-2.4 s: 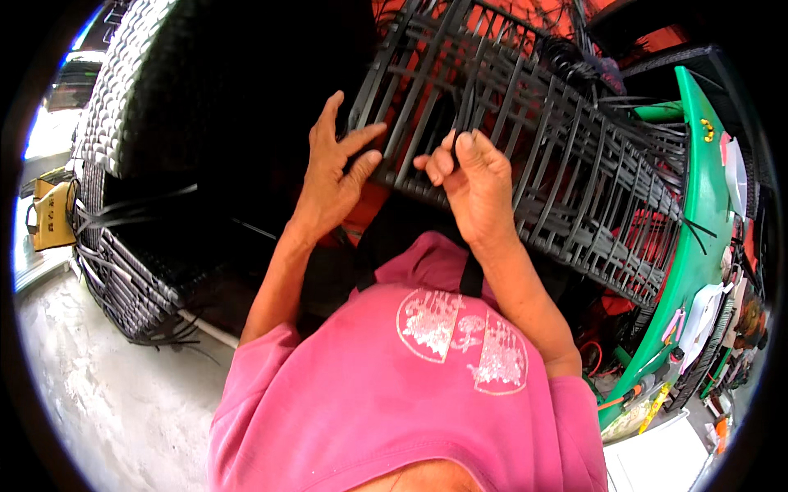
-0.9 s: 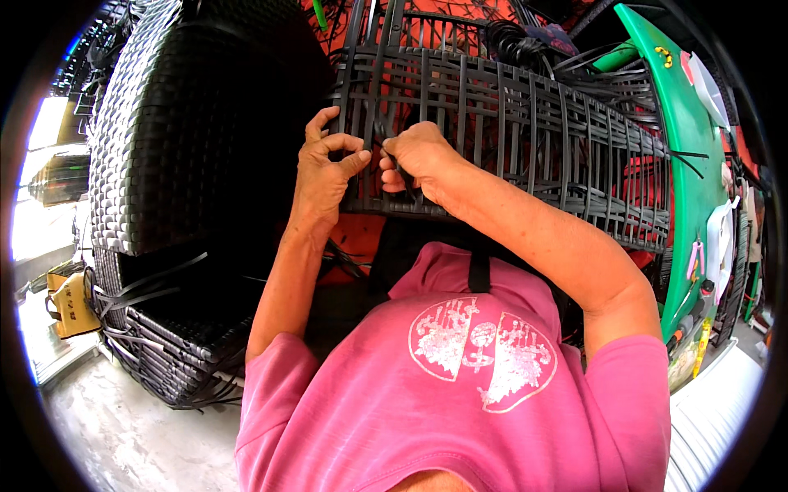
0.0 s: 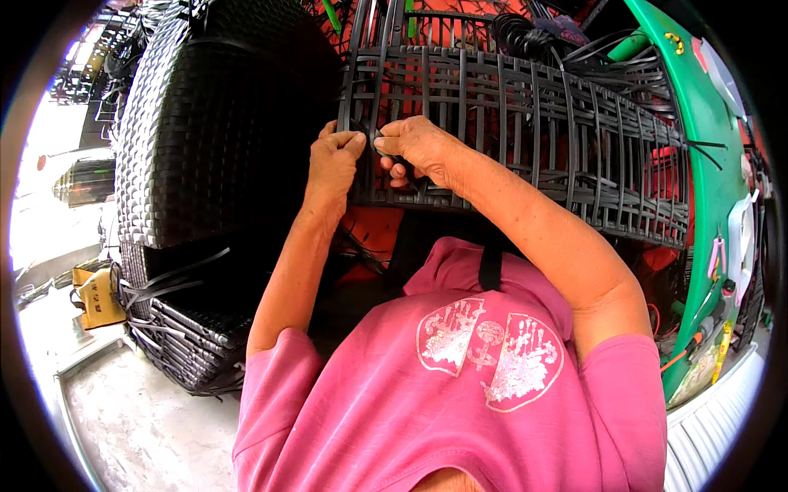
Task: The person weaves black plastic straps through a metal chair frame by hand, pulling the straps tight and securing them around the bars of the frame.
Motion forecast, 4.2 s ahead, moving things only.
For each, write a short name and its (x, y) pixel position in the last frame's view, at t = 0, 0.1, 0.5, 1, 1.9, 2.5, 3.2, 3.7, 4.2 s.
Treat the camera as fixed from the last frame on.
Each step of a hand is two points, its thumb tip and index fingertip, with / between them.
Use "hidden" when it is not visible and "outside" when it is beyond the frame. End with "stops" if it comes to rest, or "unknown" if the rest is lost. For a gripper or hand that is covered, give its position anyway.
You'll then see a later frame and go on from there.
bunch of black plastic straps: (400, 165) (400, 166) (397, 163) (370, 143) (379, 151) (366, 164) (376, 163) (321, 170) (321, 170)
bunch of long black plastic straps: hidden hidden hidden hidden hidden hidden (355, 50) (353, 38) (366, 77)
left hand: (361, 135)/(367, 141) (356, 129)/(364, 136) (372, 124)/(374, 135) (366, 122)/(366, 126) (323, 131)/(330, 131) (288, 159)/(292, 162) (296, 175)/(257, 171) (285, 134)/(266, 118) (329, 99)/(339, 89)
right hand: (375, 141)/(379, 152) (374, 142)/(381, 152) (375, 140)/(379, 150) (372, 146)/(393, 151) (474, 127)/(478, 93) (472, 137)/(480, 104) (380, 79)/(366, 28) (378, 93)/(353, 52) (379, 82)/(375, 73)

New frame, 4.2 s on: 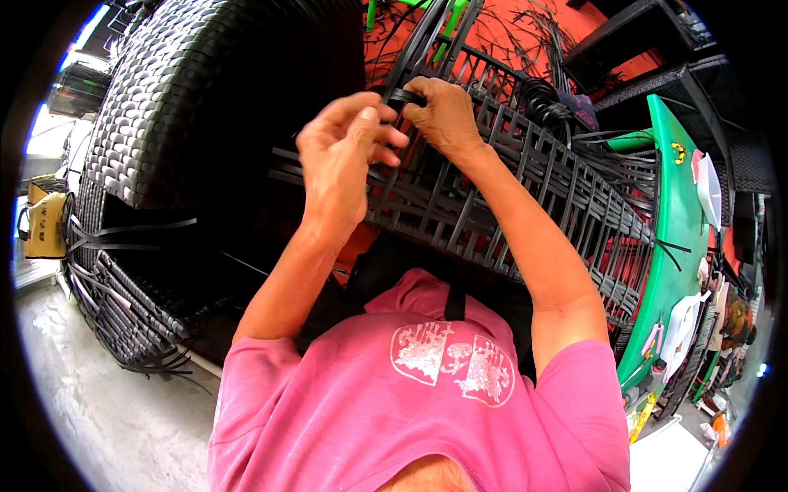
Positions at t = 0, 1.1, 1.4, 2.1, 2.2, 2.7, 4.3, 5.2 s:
bunch of long black plastic straps: (401, 93) (423, 74) (442, 145) (497, 189) (482, 168) (434, 263) (358, 84) (397, 69)
left hand: (376, 109)/(387, 102) (447, 119)/(454, 118) (436, 98)/(451, 124) (432, 97)/(496, 106) (523, 162)/(539, 199) (592, 273)/(571, 294) outside (366, 22)/(347, 16)
right hand: (412, 104)/(411, 93) (446, 95)/(431, 74) (473, 142)/(465, 128) (586, 274)/(564, 251) (623, 237)/(581, 228) (664, 103)/(562, 76) unknown

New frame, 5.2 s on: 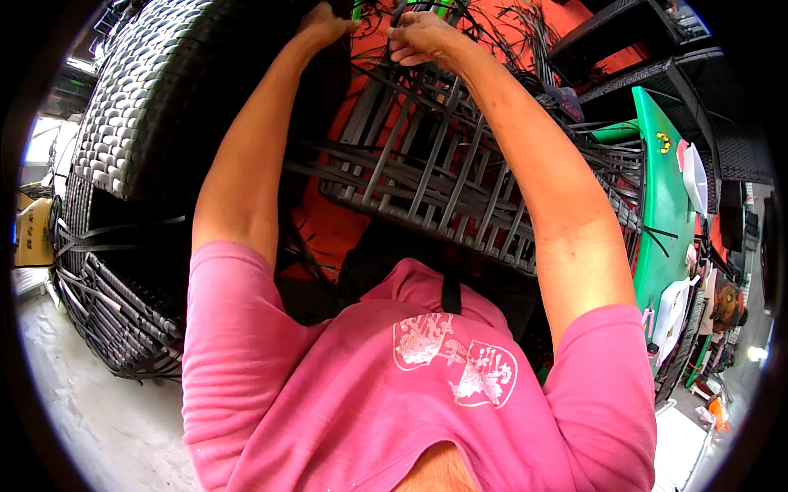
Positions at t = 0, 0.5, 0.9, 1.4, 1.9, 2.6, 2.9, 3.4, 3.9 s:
bunch of black plastic straps: (394, 178) (394, 178) (394, 178) (394, 178) (377, 174) (391, 160) (399, 163) (396, 162) (500, 208)
bunch of long black plastic straps: (382, 61) (369, 48) (383, 73) (383, 73) (383, 73) (383, 73) hidden hidden hidden
left hand: (351, 15)/(331, 10) (349, 38)/(365, 54) (278, 73)/(286, 72) (334, 171)/(332, 160) (355, 129)/(341, 133) (287, 116)/(307, 126) (323, 88)/(338, 87) (230, 86)/(242, 89) (463, 240)/(478, 197)
right hand: (386, 31)/(389, 31) (368, 60)/(370, 47) (407, 116)/(401, 98) (417, 184)/(423, 153) (413, 185)/(408, 162) (440, 243)/(467, 189) (434, 240)/(460, 189) (432, 242)/(467, 190) (503, 262)/(532, 231)

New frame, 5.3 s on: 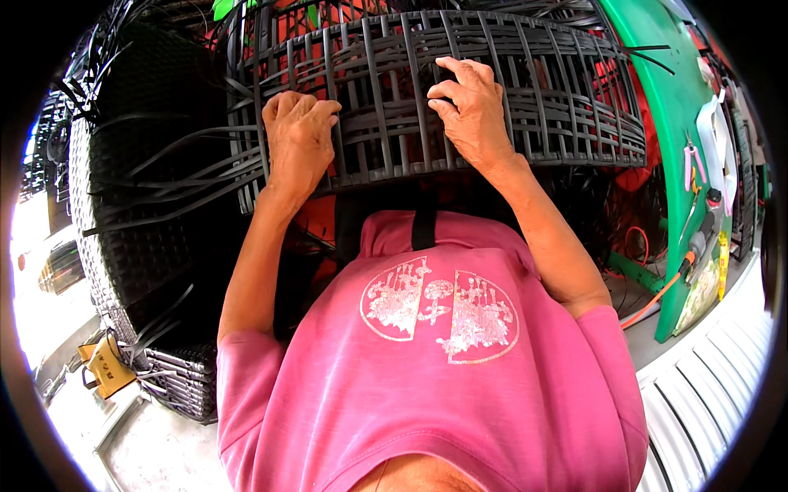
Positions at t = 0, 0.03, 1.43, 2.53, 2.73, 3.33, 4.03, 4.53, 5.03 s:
bunch of black plastic straps: (376, 121) (376, 121) (348, 140) (361, 123) (361, 121) (330, 130) stops
left hand: (330, 115)/(337, 104) (331, 117)/(338, 107) (319, 145)/(321, 136) (325, 140)/(322, 131) (319, 145)/(321, 132) (312, 164)/(252, 125) (277, 154)/(250, 131) (272, 182)/(234, 164) (329, 142)/(306, 108)
right hand: (435, 103)/(433, 95) (436, 104)/(433, 96) (374, 133)/(357, 117) (372, 116)/(390, 111) (373, 112)/(390, 108) (343, 143)/(333, 96) (379, 152)/(386, 110) (469, 133)/(487, 89) (404, 128)/(416, 83)

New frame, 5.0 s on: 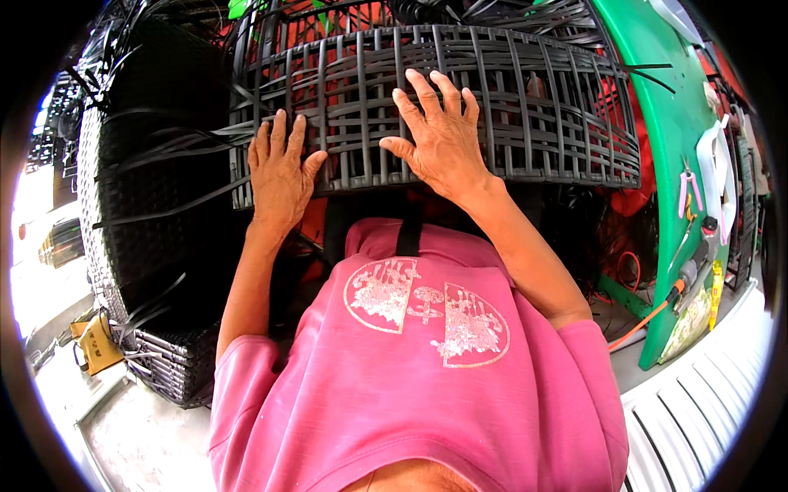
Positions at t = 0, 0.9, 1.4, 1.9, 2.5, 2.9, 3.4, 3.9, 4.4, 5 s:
bunch of black plastic straps: (357, 125) (366, 134) (364, 138) (369, 140) (371, 136) (458, 124) (468, 136) (469, 142) (461, 141) (443, 136)
left hand: (319, 152)/(299, 119) (319, 155)/(308, 131) (313, 158)/(304, 137) (323, 157)/(322, 134) (319, 159)/(316, 135) (433, 135)/(433, 109) (430, 142)/(439, 122) (430, 143)/(438, 126) (422, 158)/(428, 136) (414, 162)/(415, 144)
right hand: (388, 143)/(402, 100) (441, 125)/(443, 119) (423, 125)/(420, 118) (427, 118)/(430, 120) (466, 108)/(465, 89) (526, 118)/(527, 111) (533, 134)/(532, 134) (523, 127)/(523, 112) (504, 130)/(506, 121) (487, 118)/(478, 105)

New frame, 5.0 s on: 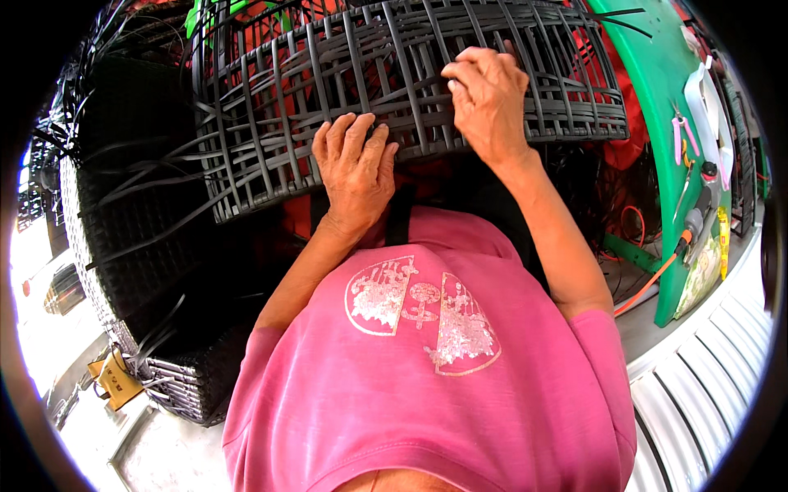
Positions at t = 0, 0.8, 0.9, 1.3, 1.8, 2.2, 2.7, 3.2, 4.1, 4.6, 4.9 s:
bunch of black plastic straps: (412, 111) (379, 123) (379, 123) (377, 124) (432, 106) (469, 96) (472, 98) (475, 100) (476, 102) (533, 100) (540, 101)
left hand: (388, 143)/(385, 124) (378, 145)/(356, 114) (378, 145)/(357, 113) (378, 141)/(355, 108) (403, 133)/(397, 95) (438, 92)/(437, 71) (441, 94)/(436, 79) (446, 94)/(441, 87) (444, 90)/(447, 62) (514, 123)/(508, 79) (516, 124)/(519, 89)
right hand: (457, 85)/(446, 73) (405, 114)/(409, 112) (403, 113)/(407, 109) (398, 110)/(402, 101) (552, 84)/(554, 62) (559, 80)/(565, 74) (548, 83)/(549, 65) (515, 92)/(517, 86) (534, 102)/(527, 94) (586, 93)/(587, 84) (592, 99)/(597, 93)

